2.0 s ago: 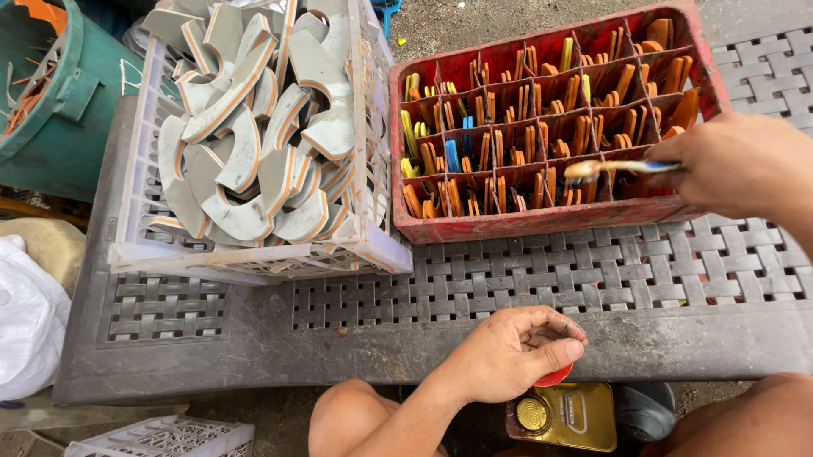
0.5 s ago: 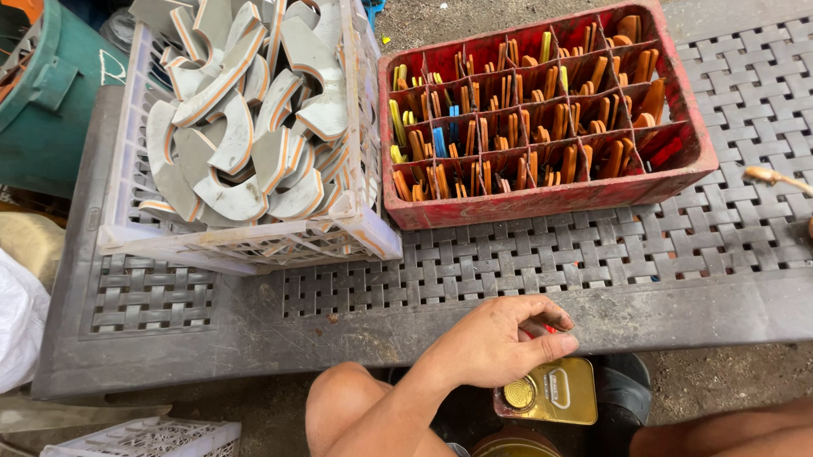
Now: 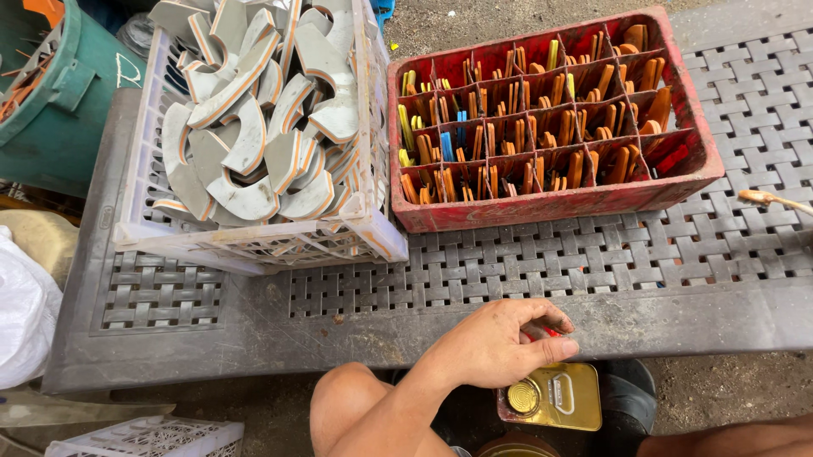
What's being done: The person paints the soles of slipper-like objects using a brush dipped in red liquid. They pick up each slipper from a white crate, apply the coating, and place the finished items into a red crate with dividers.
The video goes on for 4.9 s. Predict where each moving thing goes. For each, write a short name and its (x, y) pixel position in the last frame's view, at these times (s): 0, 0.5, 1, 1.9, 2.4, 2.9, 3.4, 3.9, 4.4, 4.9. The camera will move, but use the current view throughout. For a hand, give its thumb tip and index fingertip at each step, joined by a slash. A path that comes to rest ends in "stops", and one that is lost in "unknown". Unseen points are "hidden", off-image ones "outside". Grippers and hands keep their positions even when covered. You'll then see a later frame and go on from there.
toothbrush with blue and white handle: (788, 203) (786, 235) (662, 194) (619, 213) (624, 216) (567, 329) (565, 334) (554, 364) (736, 277) (574, 253)
pair of yellow curved sole pieces: hidden (661, 284) (573, 233) (548, 258) (553, 266) (449, 217) (465, 219) (465, 220) (489, 226) (526, 260)
left hand: (572, 349)/(566, 330) (556, 313)/(563, 288) (516, 269)/(517, 250) (542, 315)/(526, 274) (547, 323)/(533, 287) (463, 253)/(443, 231) (477, 258)/(457, 235) (482, 258)/(458, 235) (488, 263)/(474, 235) (503, 292)/(511, 252)
right hand: (746, 230)/(755, 206) (695, 277)/(710, 251) (591, 221)/(588, 220) (568, 244)/(561, 200) (582, 238)/(561, 210) (587, 344)/(580, 294) (595, 351)/(578, 327) (575, 383)/(560, 360) (752, 274)/(732, 268) (592, 265)/(584, 244)

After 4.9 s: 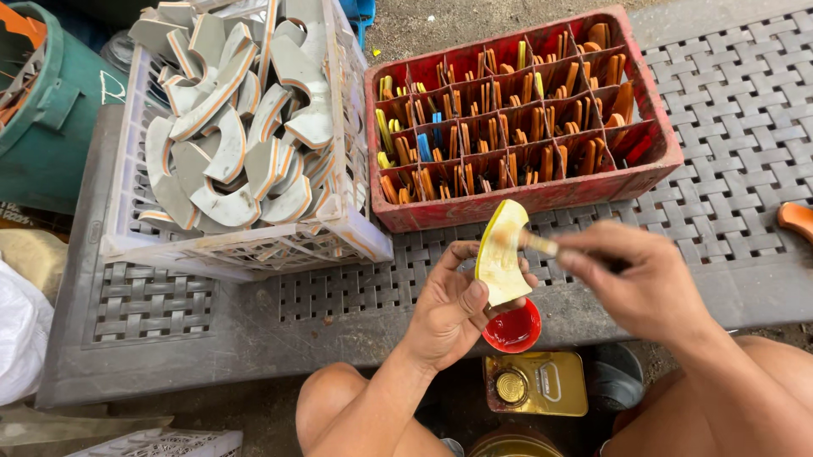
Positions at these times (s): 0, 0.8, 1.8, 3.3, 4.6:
toothbrush with blue and white handle: (549, 248) (570, 232) (605, 186) (621, 195) (560, 281)
left hand: (480, 288)/(487, 249) (476, 287)/(486, 246) (478, 307)/(486, 254) (494, 294)/(486, 248) (496, 296)/(532, 275)
right hand: (566, 258)/(557, 239) (574, 251)/(568, 232) (611, 198)/(617, 175) (627, 214)/(634, 187) (581, 285)/(575, 277)

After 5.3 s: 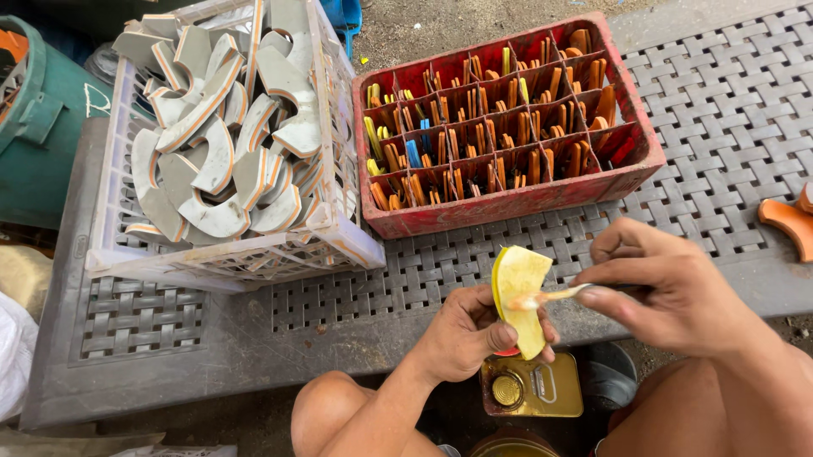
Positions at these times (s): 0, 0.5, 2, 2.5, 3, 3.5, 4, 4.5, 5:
toothbrush with blue and white handle: (567, 293) (584, 235) (577, 248) (572, 240) (565, 264) (578, 232) (603, 226) (559, 278) (614, 249)
pair of yellow curved sole pieces: (518, 298) (524, 304) (498, 260) (498, 257) (508, 269) (506, 263) (502, 260) (474, 251) (467, 261)
left hand: (508, 334)/(539, 310) (521, 338)/(544, 321) (498, 293)/(480, 259) (494, 292)/(476, 257) (499, 299)/(487, 261) (499, 298)/(485, 263) (498, 296)/(480, 260) (477, 284)/(495, 245) (474, 282)/(491, 246)
right hand: (581, 283)/(579, 261) (596, 251)/(605, 232) (586, 259)/(603, 234) (582, 251)/(597, 240) (576, 269)/(584, 250) (585, 245)/(601, 233) (608, 232)/(617, 222) (497, 305)/(509, 285) (517, 277)/(518, 254)

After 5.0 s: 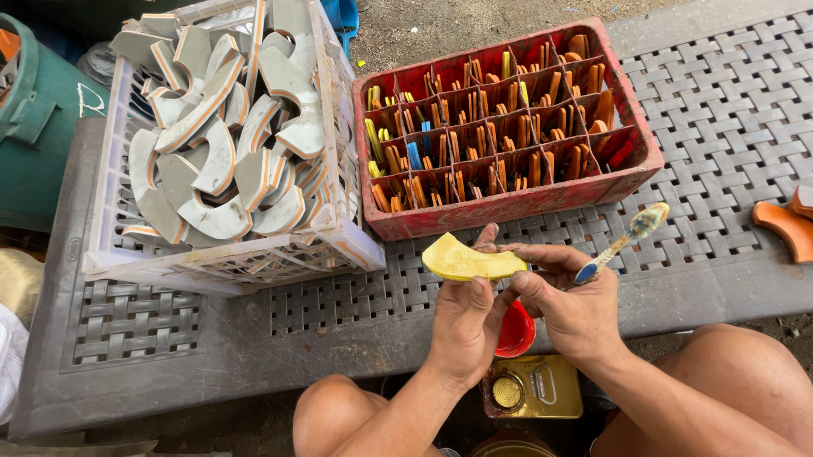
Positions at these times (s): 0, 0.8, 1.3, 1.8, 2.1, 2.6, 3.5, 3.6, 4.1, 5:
toothbrush with blue and white handle: (614, 249) (598, 117) (555, 152) (560, 160) (557, 158) (810, 119) (719, 202) (718, 202) (605, 240) (568, 218)
pair of yellow curved sole pieces: (470, 261) (568, 157) (569, 162) (570, 166) (569, 169) stops
pair of orange curved sole pieces: (788, 228) (788, 228) (788, 228) (788, 228) (788, 228) (788, 228) (759, 216) (759, 216) (535, 298) (518, 245)
left hand: (476, 283)/(492, 247) (562, 362)/(567, 324) (569, 371)/(571, 346) (570, 383)/(568, 354) (571, 385)/(569, 356) (565, 386)/(558, 354) (560, 382)/(551, 346) (560, 384)/(550, 347) (516, 302)/(528, 296) (512, 287)/(495, 258)
right hand: (518, 278)/(518, 254) (598, 157)/(594, 137) (588, 168)/(573, 150) (603, 165)/(576, 161) (595, 170)/(587, 165) (746, 171)/(769, 150) (760, 225)/(750, 209) (755, 226)/(746, 206) (539, 275)/(527, 240) (508, 247)/(513, 203)

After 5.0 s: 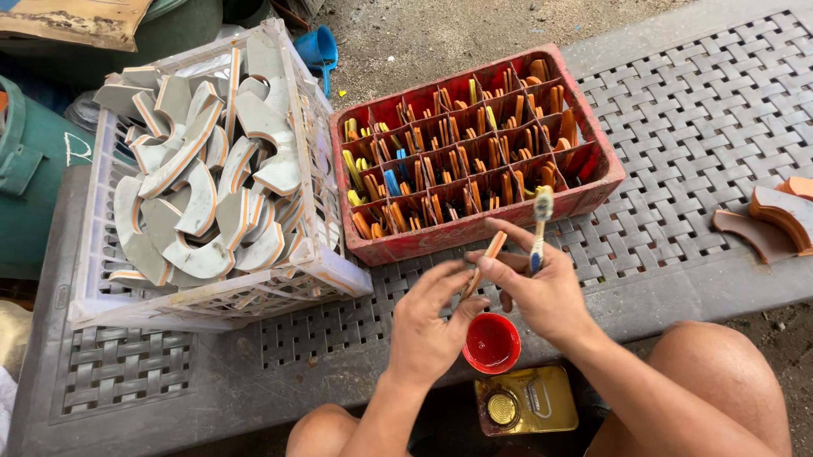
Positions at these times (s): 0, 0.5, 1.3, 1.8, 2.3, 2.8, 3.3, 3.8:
toothbrush with blue and white handle: (540, 232) (546, 239) (520, 332) (524, 334) (517, 365) (550, 333) (521, 279) (539, 227)
pair of orange curved sole pieces: (484, 264) (491, 276) (401, 238) (418, 247) (428, 247) (417, 241) (469, 273) (468, 271)
left hand: (489, 302)/(472, 275) (494, 321)/(483, 285) (426, 277)/(405, 255) (441, 283)/(417, 258) (450, 285)/(424, 257) (429, 278)/(412, 252) (450, 307)/(461, 265) (448, 313)/(455, 269)
right hand: (484, 263)/(489, 221) (499, 274)/(496, 217) (544, 350)/(538, 327) (566, 357)/(543, 329) (543, 384)/(537, 362) (587, 343)/(564, 334) (538, 289)/(523, 265) (545, 254)/(537, 227)

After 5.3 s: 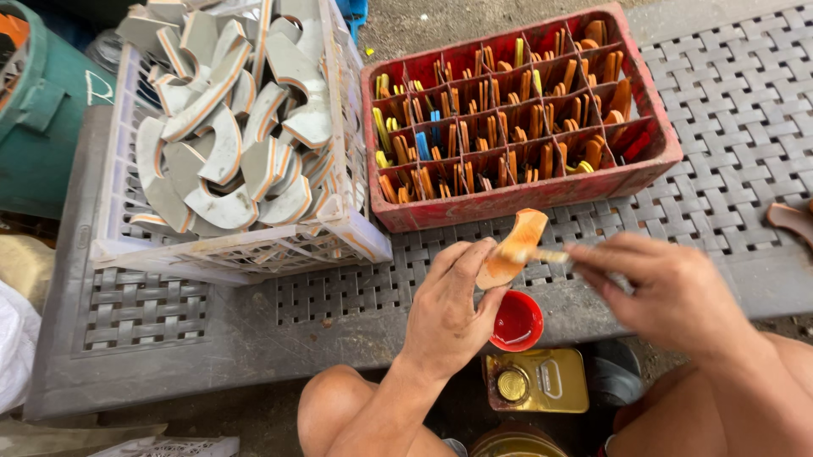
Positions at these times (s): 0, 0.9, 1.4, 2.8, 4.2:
toothbrush with blue and white handle: (556, 256) (642, 199) (570, 305) (589, 258) (596, 243)
pair of orange curved sole pieces: (513, 249) (513, 262) (530, 315) (519, 301) (516, 301)
left hand: (504, 291)/(489, 243) (500, 296)/(486, 242) (507, 339)/(526, 264) (509, 332)/(543, 315) (509, 337)/(546, 324)
right hand: (585, 272)/(574, 249) (638, 239)/(644, 197) (581, 332)/(550, 292) (587, 282)/(575, 257) (601, 265)/(607, 238)

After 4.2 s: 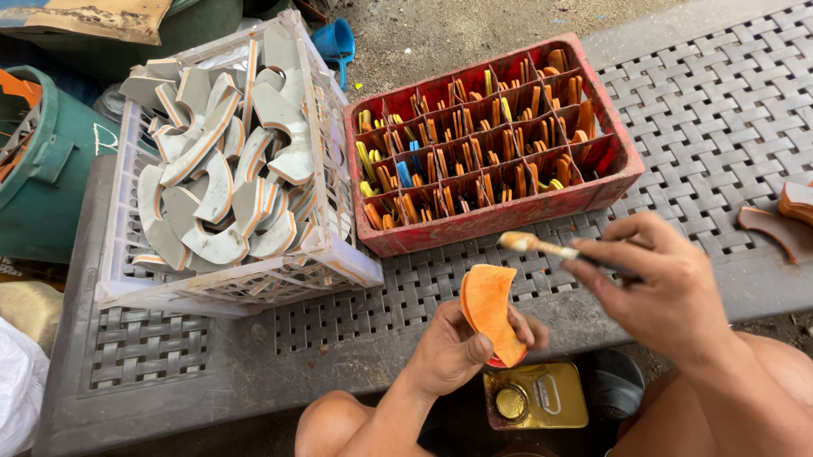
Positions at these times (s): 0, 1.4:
pair of orange curved sole pieces: (490, 312) (504, 282)
left hand: (484, 348)/(522, 333) (493, 312)/(483, 278)

